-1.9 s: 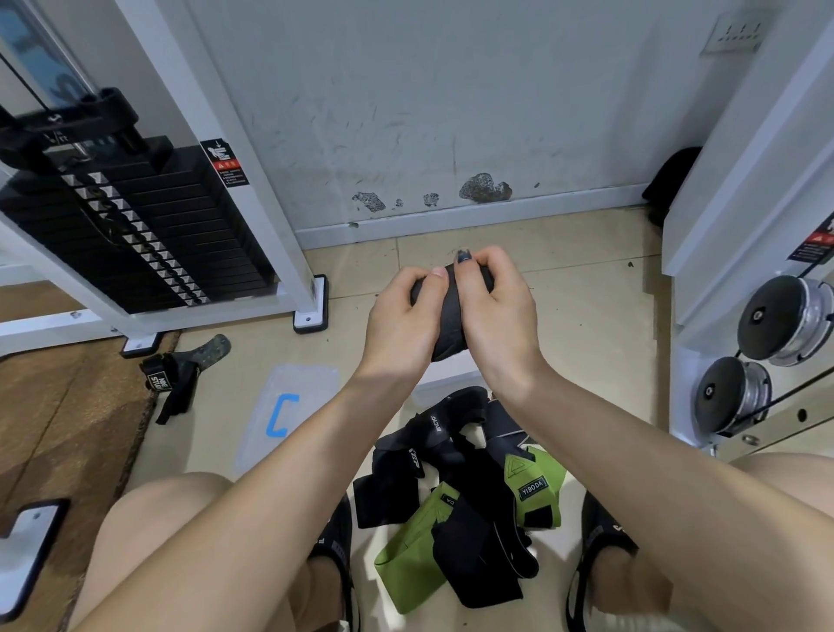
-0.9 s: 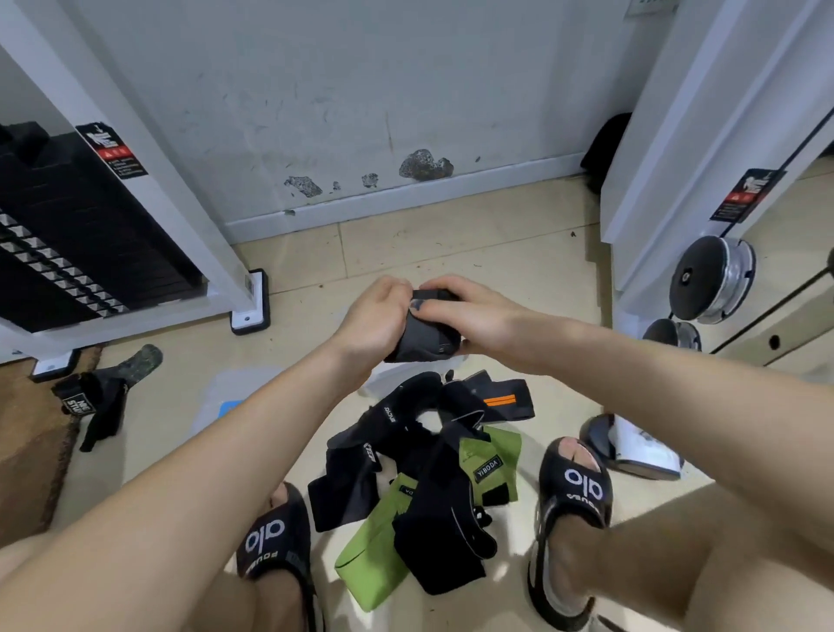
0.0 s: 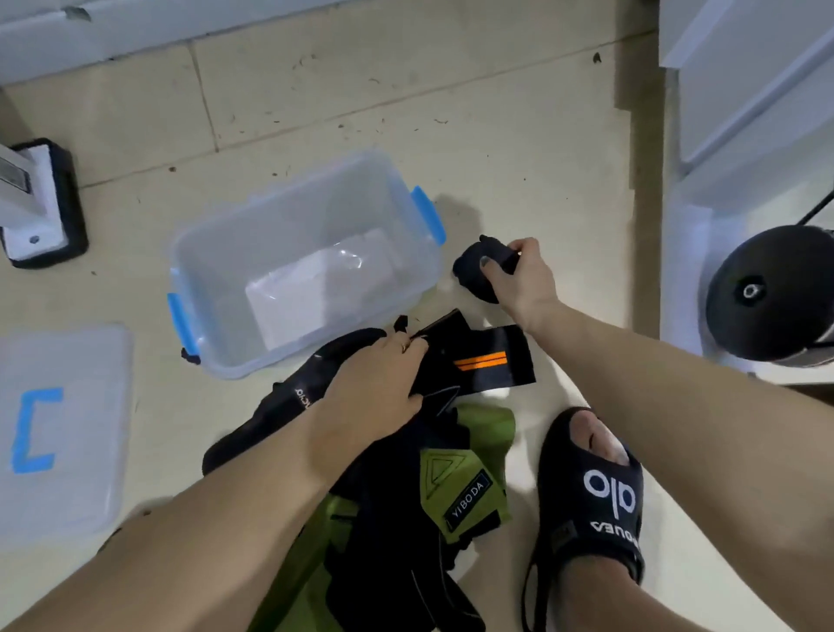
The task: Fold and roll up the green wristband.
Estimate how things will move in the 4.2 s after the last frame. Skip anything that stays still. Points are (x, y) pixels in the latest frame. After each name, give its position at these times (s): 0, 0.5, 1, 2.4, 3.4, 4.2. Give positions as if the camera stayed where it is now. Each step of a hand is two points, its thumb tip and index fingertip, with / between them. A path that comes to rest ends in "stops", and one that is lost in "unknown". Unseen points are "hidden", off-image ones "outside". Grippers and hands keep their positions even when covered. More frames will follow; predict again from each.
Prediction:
rolled black wristband: (481, 268) (490, 285) stops
green wristband: (467, 476) (467, 476) (469, 517) outside (531, 605) (431, 598)
green wristband: (306, 573) (306, 573) (306, 573) (306, 573) (306, 573) (328, 584)
bunch of black wrist straps: (384, 489) (384, 489) (368, 526) hidden hidden hidden
left hand: (421, 389)/(423, 342) (347, 412)/(359, 366) (351, 612)/(341, 518) outside (356, 523)/(323, 531) outside/(293, 615)
right hand: (487, 259)/(507, 254) (501, 314)/(510, 309) (465, 516)/(468, 486) outside (463, 565)/(508, 614) (354, 538)/(369, 556)

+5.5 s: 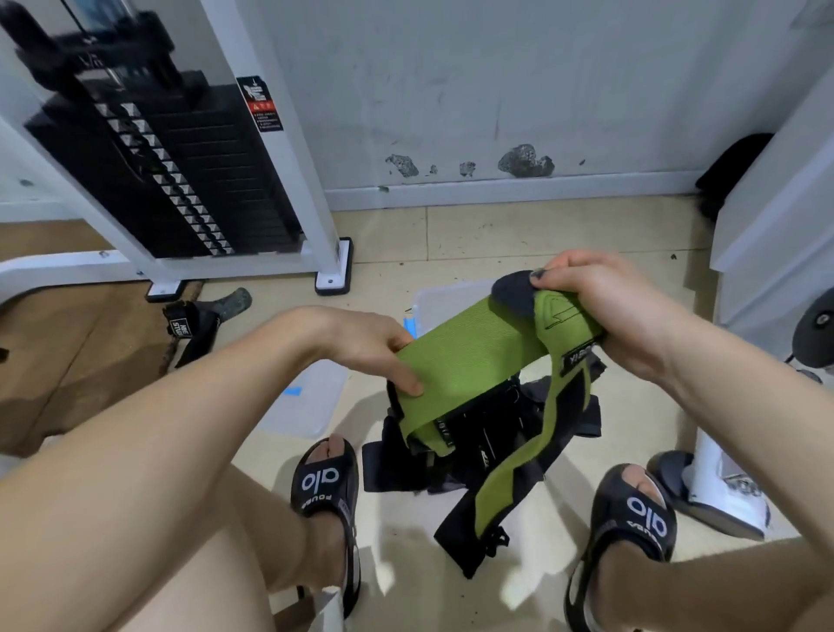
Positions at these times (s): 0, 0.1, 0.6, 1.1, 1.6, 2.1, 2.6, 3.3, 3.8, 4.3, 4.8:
green wristband: (563, 371) (569, 371) (553, 360) (620, 329) (516, 430) (525, 414) (545, 416) (546, 404) (572, 368) (554, 376) (533, 365)
green wristband: (459, 365) (458, 367) (439, 367) (371, 393) (409, 406) (422, 409) (395, 392) (437, 412) (458, 344) (470, 334) (486, 314)
left hand: (423, 389)/(417, 388) (417, 390)/(412, 388) (432, 371)/(424, 371) (395, 388)/(388, 378) (459, 376)/(456, 380) (455, 366)/(435, 362) (451, 382)/(449, 371) (459, 365)/(439, 398) (449, 323)/(419, 374) (414, 296)/(372, 311) (454, 266)/(483, 331)
right hand: (529, 283)/(545, 288) (538, 291)/(550, 298) (519, 280)/(529, 290) (564, 240)/(582, 245) (456, 365)/(466, 370) (463, 366)/(469, 368) (483, 366)/(487, 371) (486, 345)/(494, 346) (524, 287)/(528, 287) (508, 289)/(511, 297) (502, 266)/(499, 275)

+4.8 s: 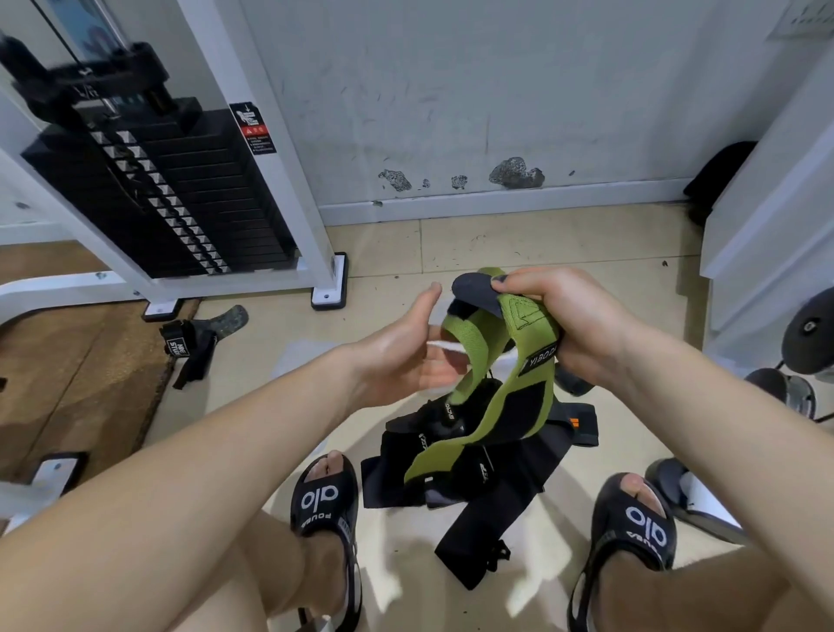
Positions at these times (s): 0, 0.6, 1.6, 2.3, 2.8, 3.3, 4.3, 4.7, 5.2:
green wristband: (524, 384) (518, 402) (518, 340) (506, 329) (520, 332) (504, 331) (482, 312) (513, 306) (534, 300)
green wristband: (474, 339) (427, 288) (434, 282) (442, 282) (441, 281) (452, 287) (431, 265) (442, 270) (445, 263)
left hand: (445, 287)/(475, 349) (411, 279)/(410, 240) (424, 252)/(396, 216) (450, 230)/(460, 236) (445, 223)/(446, 217) (481, 220)/(484, 233) (433, 211)/(448, 195) (441, 242)/(442, 187) (435, 236)/(442, 190)
right hand: (490, 288)/(488, 297) (468, 326)/(479, 334) (518, 230)/(525, 238) (516, 227)/(501, 232) (529, 217)/(527, 223) (518, 211)/(503, 214) (494, 248)/(481, 246) (520, 220)/(497, 203) (536, 216)/(519, 198)

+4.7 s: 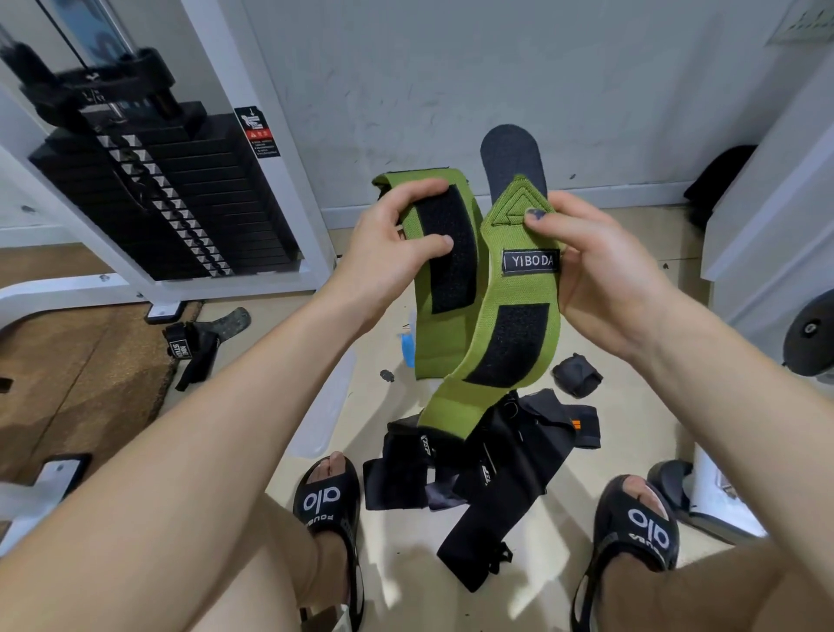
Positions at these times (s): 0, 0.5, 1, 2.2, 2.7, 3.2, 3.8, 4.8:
green wristband: (516, 306) (537, 300) (506, 309) (532, 296) (546, 292) (545, 300) (504, 349) (490, 355)
green wristband: (446, 271) (449, 264) (442, 276) (432, 276) (441, 290) (444, 278) (448, 295) (444, 288)
left hand: (444, 244)/(446, 189) (438, 237)/(446, 192) (435, 196)/(465, 195) (431, 227)/(423, 198) (443, 243)/(455, 190) (445, 245)/(445, 201) (444, 228)/(460, 205) (452, 222)/(456, 192)
right hand: (523, 221)/(500, 205) (539, 217)/(523, 200) (508, 237)/(493, 223) (562, 228)/(562, 223) (571, 231)/(573, 219) (557, 227)/(555, 223) (494, 261)/(471, 253) (478, 271)/(459, 265)

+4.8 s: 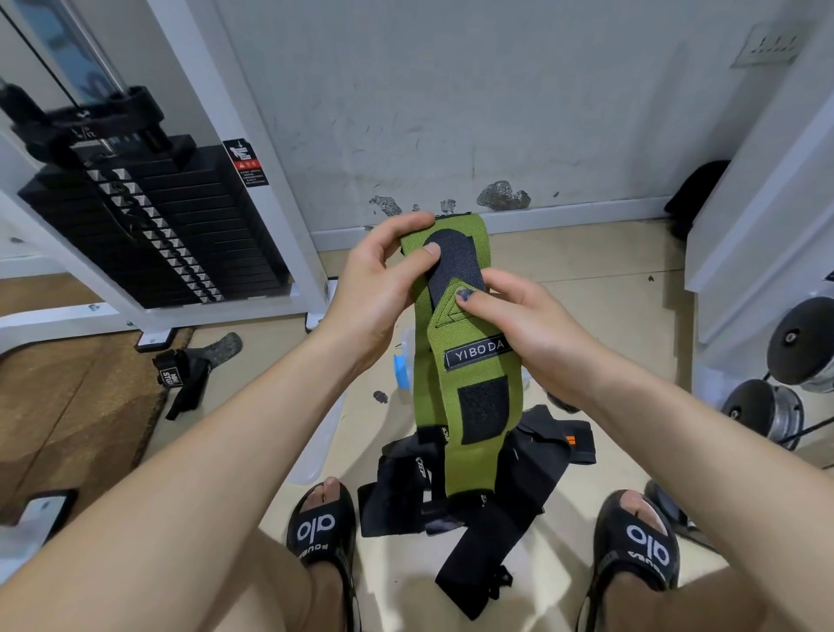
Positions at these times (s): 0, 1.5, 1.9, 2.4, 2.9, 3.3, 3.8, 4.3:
green wristband: (476, 378) (456, 360) (456, 353) (458, 345) (433, 347) (457, 375) (457, 372) (471, 370)
green wristband: (429, 313) (412, 278) (409, 252) (404, 262) hidden hidden hidden (418, 405)
left hand: (434, 249)/(437, 220) (422, 245)/(414, 221) (450, 256)/(428, 203) (445, 261)/(430, 228) (392, 236)/(380, 217) (432, 286)/(422, 269) (442, 302)/(446, 289) (422, 316)/(454, 311)
right hand: (461, 296)/(442, 291) (451, 319)/(447, 305) (460, 302)/(459, 306) (458, 311)/(452, 308) (437, 340)/(427, 347) (445, 307)/(436, 322) (448, 339)/(435, 326) (457, 327)/(438, 333)

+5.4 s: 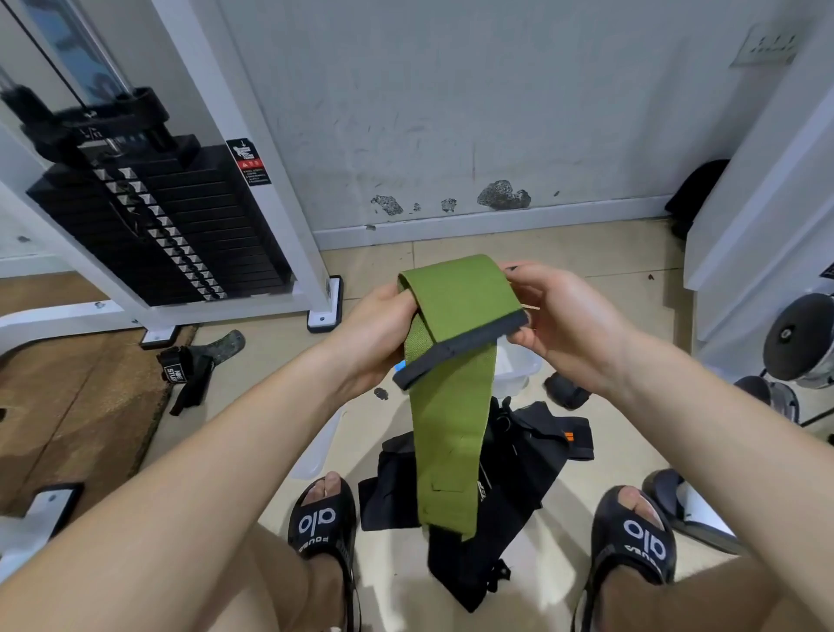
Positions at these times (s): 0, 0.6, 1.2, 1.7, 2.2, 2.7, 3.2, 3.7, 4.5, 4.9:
green wristband: (460, 297) (471, 275) (438, 288) (458, 273) (463, 263) (457, 259) (454, 248) (454, 251) (460, 252) (463, 254)
green wristband: (451, 430) (449, 410) (456, 378) (454, 370) (463, 366) (467, 356) (463, 367) (462, 360) (466, 365) (468, 371)
left hand: (443, 293)/(460, 298) (450, 303)/(467, 331) (442, 283)/(440, 289) (437, 246)/(451, 271) (455, 303)/(457, 273) (461, 293)/(453, 266) (456, 301)/(451, 262) (461, 301)/(449, 257) (463, 305)/(455, 260) (465, 307)/(460, 259)
right hand: (500, 280)/(478, 281) (469, 277)/(463, 294) (465, 291)/(480, 310) (479, 306)/(508, 272) (505, 280)/(540, 238) (504, 292)/(516, 240) (490, 282)/(482, 259) (495, 288)/(482, 278) (486, 298)/(474, 288) (484, 299)/(472, 290)

